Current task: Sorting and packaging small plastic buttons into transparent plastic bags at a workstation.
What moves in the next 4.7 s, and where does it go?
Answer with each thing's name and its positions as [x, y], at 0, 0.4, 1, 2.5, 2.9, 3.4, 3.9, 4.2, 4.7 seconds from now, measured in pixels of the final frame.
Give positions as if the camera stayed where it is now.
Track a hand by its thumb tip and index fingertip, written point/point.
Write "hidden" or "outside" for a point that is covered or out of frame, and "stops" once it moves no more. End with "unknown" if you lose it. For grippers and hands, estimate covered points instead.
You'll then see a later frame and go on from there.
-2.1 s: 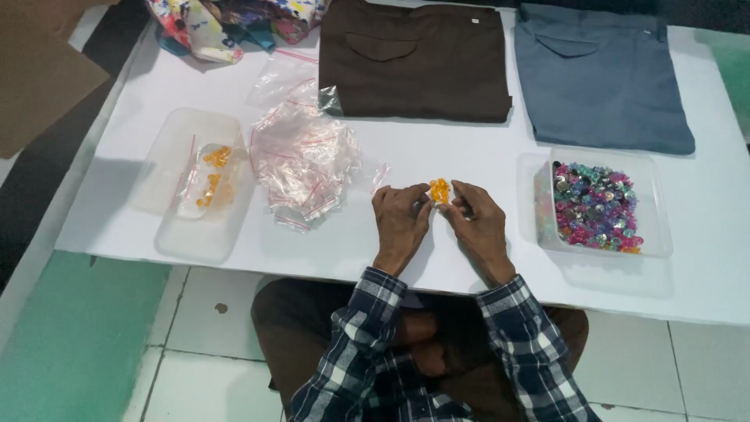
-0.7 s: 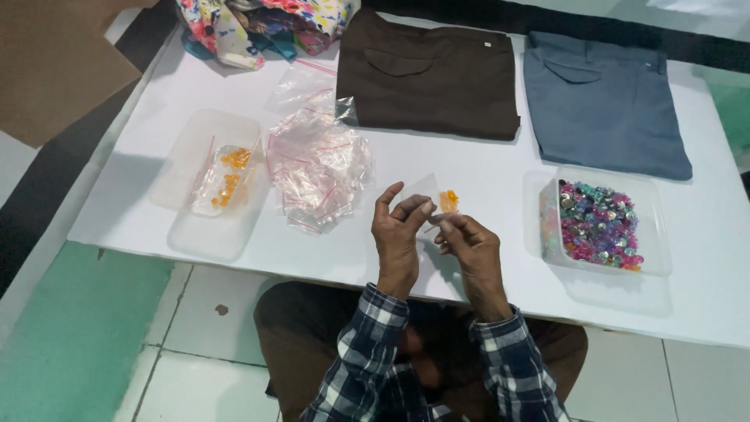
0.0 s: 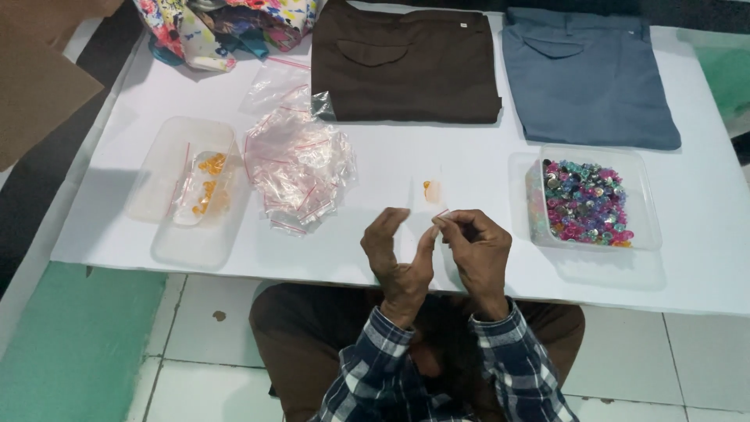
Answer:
small clear zip bag: [429, 211] [432, 224] [437, 223] [455, 251] [442, 244] [438, 242] [412, 227] [412, 224] [416, 219]
left hand: [438, 230]/[407, 211] [430, 220]/[426, 213] [429, 212]/[432, 220] [448, 260]/[451, 258] [435, 258]/[437, 248] [425, 260]/[429, 249] [400, 236]/[413, 221] [403, 230]/[412, 218] [408, 227]/[415, 212]
right hand: [436, 216]/[441, 216] [440, 222]/[431, 214] [452, 226]/[437, 227] [472, 258]/[463, 256] [459, 260]/[450, 258] [455, 256]/[442, 253] [450, 221]/[450, 200] [435, 198]/[442, 179] [441, 202]/[442, 189]

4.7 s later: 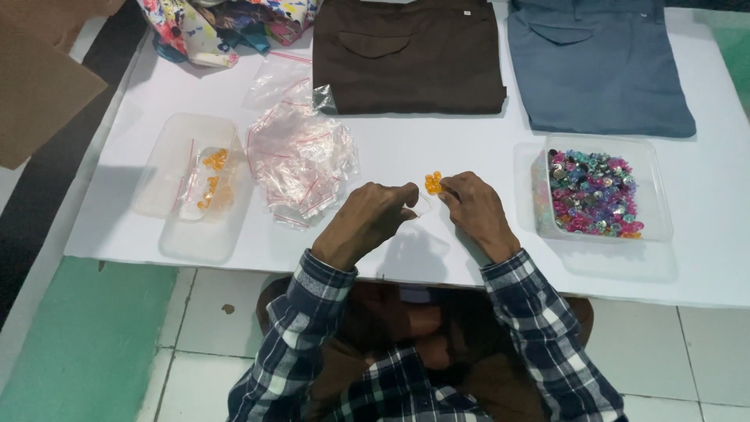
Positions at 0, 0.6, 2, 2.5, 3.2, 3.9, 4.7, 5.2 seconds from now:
bunch of orange buttons: [434, 183] [432, 183] [433, 184] [432, 183] [415, 208] [404, 220] stops
left hand: [406, 220]/[413, 204] [405, 210]/[414, 199] [402, 211]/[408, 203] [401, 212]/[408, 201] [413, 211]/[415, 198] [402, 210]/[403, 200] [412, 205]/[414, 196] [412, 207]/[415, 195]
right hand: [442, 195]/[443, 182] [443, 196]/[446, 180] [445, 188]/[442, 179] [441, 190]/[441, 182] [424, 196]/[418, 181] [425, 192]/[421, 179] [432, 194]/[423, 178] [427, 192]/[412, 180]

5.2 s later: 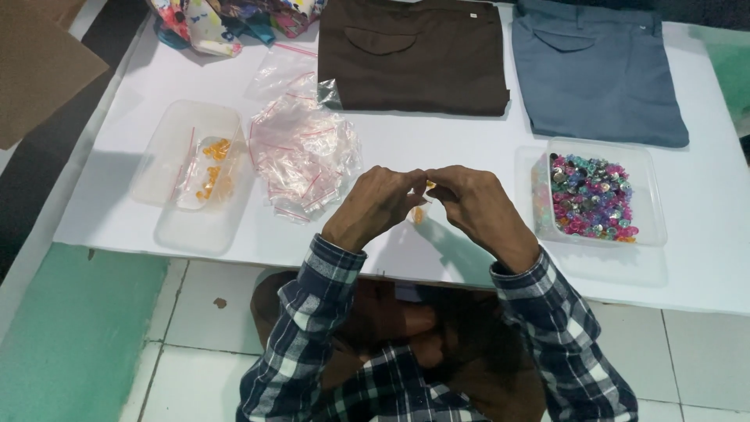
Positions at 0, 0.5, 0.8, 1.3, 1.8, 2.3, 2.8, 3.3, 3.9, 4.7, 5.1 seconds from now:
small clear zip bag: [418, 205] [417, 202] [416, 202] [417, 199] [417, 222] [416, 231] [394, 238] [271, 176] [197, 143] [224, 147] [218, 150]
bunch of orange buttons: [418, 215] [415, 213] [415, 212] [415, 212] [414, 238] [419, 235] [399, 245] [306, 176] [214, 143] [221, 148] [225, 151]
left hand: [418, 204]/[421, 193] [410, 205]/[411, 194] [411, 203]/[411, 194] [409, 203]/[408, 195] [424, 223]/[417, 191] [418, 233]/[420, 221] [391, 234]/[387, 230] [230, 170]/[226, 166] [170, 125]/[159, 122] [223, 148]/[218, 139] [228, 154]/[217, 131]
right hand: [434, 190]/[420, 178] [433, 187]/[432, 177] [442, 177]/[442, 168] [428, 209]/[440, 190] [434, 221]/[431, 215] [423, 226]/[421, 220] [405, 234]/[400, 226] [276, 197]/[280, 177] [189, 140]/[202, 112] [205, 144]/[218, 145] [208, 146]/[211, 134]

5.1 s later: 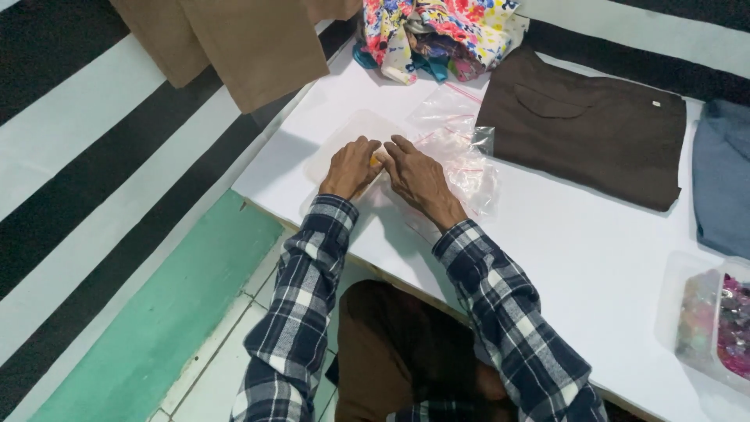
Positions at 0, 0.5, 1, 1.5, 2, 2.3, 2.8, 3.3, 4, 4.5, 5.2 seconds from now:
left hand: [383, 167]/[380, 145] [420, 136]/[418, 133] [669, 271]/[680, 261] [733, 347]/[747, 351] [724, 338]/[738, 336] [719, 341]/[736, 332] [723, 340]/[734, 337] [724, 341]/[741, 336] [724, 329]/[747, 323] [718, 317]/[748, 320] [740, 328]/outside
right hand: [383, 158]/[384, 147] [465, 169]/[467, 163] [730, 270]/[731, 262] outside outside outside/[749, 354] outside outside outside outside outside

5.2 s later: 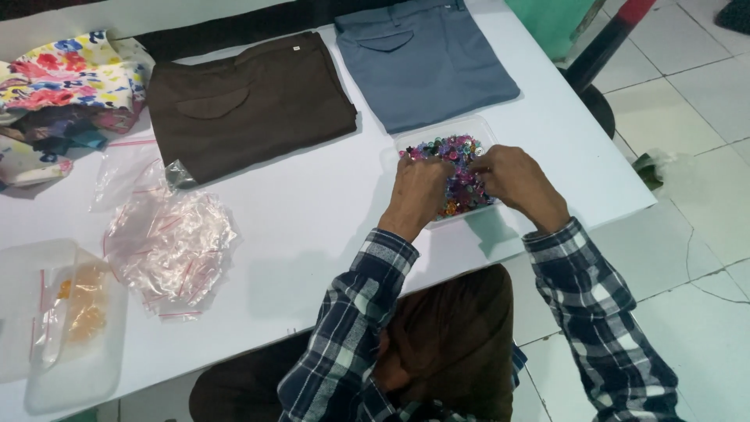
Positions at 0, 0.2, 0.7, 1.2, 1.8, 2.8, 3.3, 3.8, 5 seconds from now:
left hand: [435, 180]/[453, 175] [447, 196]/[455, 181] [435, 189]/[447, 174] [432, 188]/[448, 168] [431, 181]/[445, 160] [436, 186]/[440, 185] [452, 178]/[464, 167] [461, 178]/[467, 165] [440, 167]/[447, 156]
right hand: [483, 177]/[468, 166] [477, 192]/[477, 189] [485, 185]/[474, 184] [471, 169]/[461, 164] [464, 184]/[454, 182] [466, 185]/[460, 186] [465, 169]/[462, 169] [455, 160]/[453, 172] [457, 189]/[451, 184]

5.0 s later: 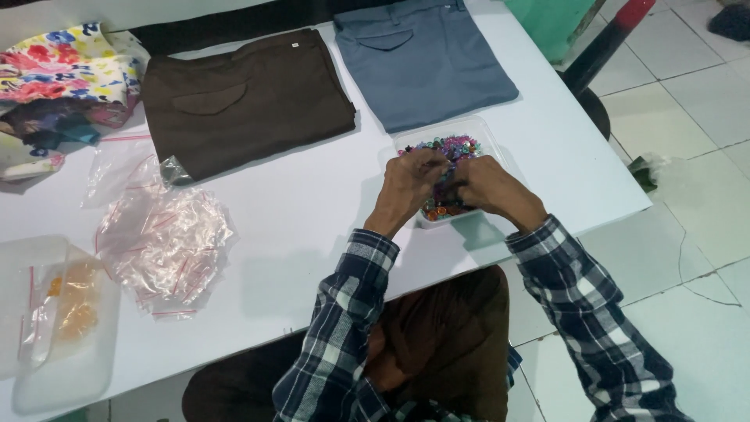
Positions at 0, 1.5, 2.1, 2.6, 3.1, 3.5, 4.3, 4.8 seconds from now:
left hand: [441, 168]/[448, 158] [446, 178]/[455, 172] [442, 173]/[446, 168] [319, 207]/[316, 201] [314, 212]/[312, 199] [310, 210]/[312, 198] [387, 200]/[387, 194] [427, 188]/[445, 168]
right hand: [457, 191]/[451, 186] [457, 167]/[449, 166] [448, 176]/[445, 162] [324, 204]/[322, 195] [320, 205]/[312, 194] [320, 206]/[318, 189] [420, 189]/[420, 180] [454, 199]/[456, 194]

